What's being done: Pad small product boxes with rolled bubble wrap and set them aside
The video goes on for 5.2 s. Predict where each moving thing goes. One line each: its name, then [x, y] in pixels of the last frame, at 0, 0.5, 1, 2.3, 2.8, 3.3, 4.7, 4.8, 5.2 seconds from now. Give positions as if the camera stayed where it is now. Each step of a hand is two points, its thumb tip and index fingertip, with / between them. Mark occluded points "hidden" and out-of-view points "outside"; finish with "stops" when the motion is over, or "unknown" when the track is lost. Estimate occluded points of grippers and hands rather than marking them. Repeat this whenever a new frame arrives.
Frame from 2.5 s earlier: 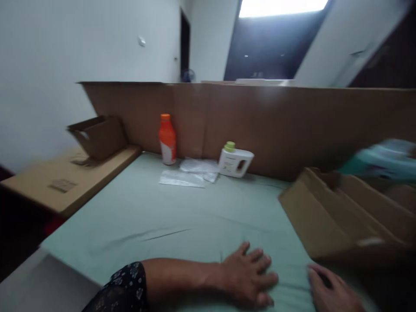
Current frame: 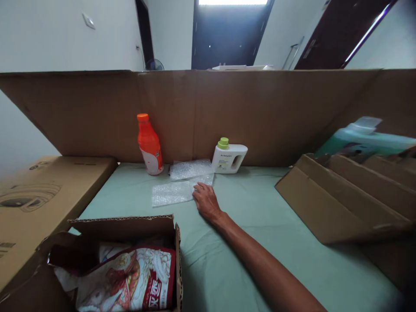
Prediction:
small open cardboard box with snack packets: hidden hidden [166, 229] [205, 205] [199, 204] stops
clear bubble wrap sheet: [177, 192] [248, 224] [270, 233] [270, 233] [270, 233] [270, 233] [248, 287] [218, 285] [208, 281]
right hand: [196, 197]/[191, 198] [252, 261]/[244, 236] unknown

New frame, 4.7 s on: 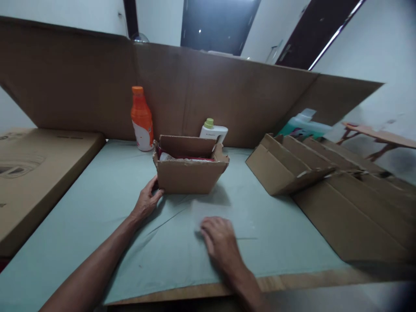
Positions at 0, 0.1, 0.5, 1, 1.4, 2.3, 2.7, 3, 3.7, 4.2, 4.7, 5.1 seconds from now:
small open cardboard box with snack packets: [190, 168] [189, 170] [191, 169] [193, 165] [193, 165] [193, 165] [193, 165] [193, 165] [193, 165] [195, 165] [168, 169] [145, 172]
clear bubble wrap sheet: [224, 220] [204, 221] [197, 220] [197, 220] [201, 221] [200, 223] [198, 222] [197, 223] [197, 232] [192, 232] stops
left hand: [164, 190]/[164, 175] [164, 190]/[164, 175] [162, 192]/[162, 178] [161, 191]/[161, 179] [185, 231]/[191, 223] [172, 224]/[175, 217] [168, 221]/[170, 218] [167, 221]/[169, 209] [166, 224]/[163, 206] [174, 181]/[166, 166] unknown
right hand: [206, 231]/[201, 228] [191, 235]/[186, 226] [208, 192]/[213, 181] [217, 201]/[218, 189] [215, 219]/[212, 208] [229, 220]/[226, 221] [224, 224]/[223, 220] [228, 223]/[227, 225] [226, 234]/[221, 216] [213, 183]/[212, 170] [194, 174]/[187, 169] [187, 152]/[182, 151]

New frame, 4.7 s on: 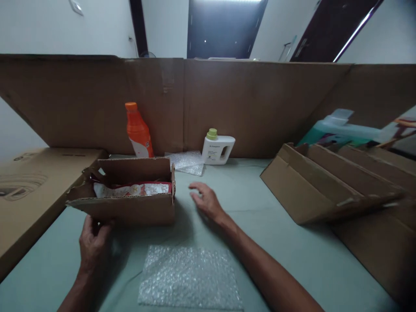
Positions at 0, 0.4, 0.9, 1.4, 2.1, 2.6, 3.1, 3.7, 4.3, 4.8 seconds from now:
small open cardboard box with snack packets: [158, 190] [133, 195] [134, 194] [133, 192] [131, 197] [161, 188] [189, 177] stops
clear bubble wrap sheet: [190, 276] [190, 276] [190, 276] [190, 276] [190, 276] [190, 276] [190, 276] [185, 267] [182, 241] [181, 239]
clear bubble wrap sheet: [186, 160] [183, 159] [186, 159] [209, 188] [225, 255] [234, 257] [234, 257] [235, 267] [213, 292] [215, 292]
right hand: [191, 194]/[184, 187] [186, 166]/[180, 165] [188, 173]/[181, 170] [223, 198]/[218, 186] [222, 262]/[215, 249] [184, 208]/[186, 193] [215, 206]/[214, 194] [240, 257]/[243, 256] [216, 266]/[210, 247] [218, 253]/[216, 239]

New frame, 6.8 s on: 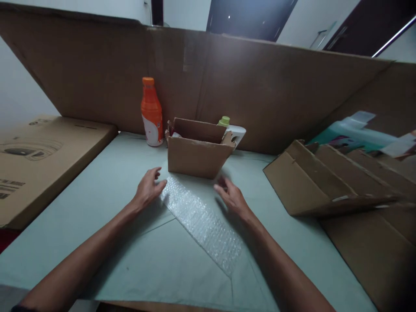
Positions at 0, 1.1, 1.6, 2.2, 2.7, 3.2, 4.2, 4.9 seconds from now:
clear bubble wrap sheet: [185, 203] [178, 224] [178, 221] [176, 217] [176, 214] [177, 222] [181, 231] [179, 241]
clear bubble wrap sheet: [213, 236] [197, 277] [197, 274] [184, 243] [182, 239] [182, 249] [182, 255] [178, 261]
left hand: [165, 181]/[163, 170] [164, 304]/[180, 268] [178, 303]/[185, 273] [170, 250]/[169, 224] [167, 249]/[170, 231] [171, 279]/[177, 249] [167, 261]/[168, 236] [166, 275]/[176, 255]
right hand: [215, 186]/[215, 179] [193, 272]/[195, 262] [207, 309]/[204, 265] [199, 267]/[194, 243] [191, 261]/[184, 255] [192, 257]/[189, 263] [191, 262]/[186, 241] [186, 267]/[177, 258]

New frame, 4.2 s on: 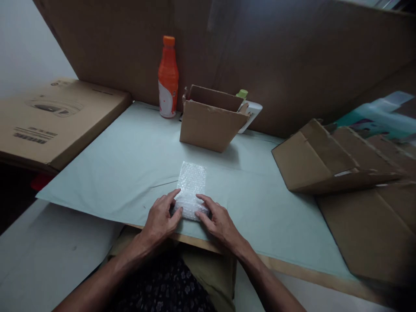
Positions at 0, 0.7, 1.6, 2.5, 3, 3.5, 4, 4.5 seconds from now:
small open cardboard box with snack packets: [212, 120] [212, 120] [212, 120] [218, 119] [212, 138] [208, 166] [199, 156] [203, 160]
clear bubble wrap sheet: [192, 186] [190, 191] [189, 200] [210, 188] [244, 218] [317, 147] [188, 169] [194, 162]
left hand: [178, 206]/[180, 190] [178, 213]/[188, 201] [185, 207]/[187, 198] [203, 121]/[211, 102] [194, 148]/[197, 153] [162, 179]/[175, 179] [168, 167]/[179, 165] [150, 170]/[144, 143]
right hand: [198, 210]/[195, 195] [194, 211]/[187, 205] [198, 205]/[194, 199] [214, 189]/[213, 192] [250, 219]/[239, 214] [303, 166]/[287, 158] [200, 171]/[201, 175] [255, 143]/[248, 142]

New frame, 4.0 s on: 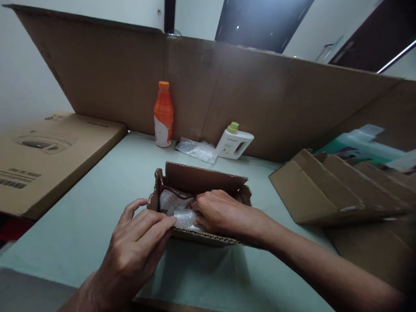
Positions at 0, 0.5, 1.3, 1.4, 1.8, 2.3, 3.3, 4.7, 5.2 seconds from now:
small open cardboard box with snack packets: [198, 208] [203, 213] [162, 204] [181, 205] [288, 274] outside [409, 300] stops
clear bubble wrap sheet: [187, 219] [194, 221] [194, 221] [194, 221] [194, 221] [194, 221] [194, 221] [270, 262] [267, 258]
left hand: [163, 225]/[176, 223] [142, 229]/[135, 210] [144, 230]/[136, 219] [153, 230]/[143, 215] [242, 271]/[236, 258] [341, 299]/[310, 247] outside [254, 253]/[245, 249] [252, 252]/[244, 252]
right hand: [199, 216]/[201, 222] [260, 199]/[251, 194] [209, 256]/[214, 222] [214, 250]/[217, 219] outside/[305, 308] outside outside [342, 189]/[341, 191] unknown

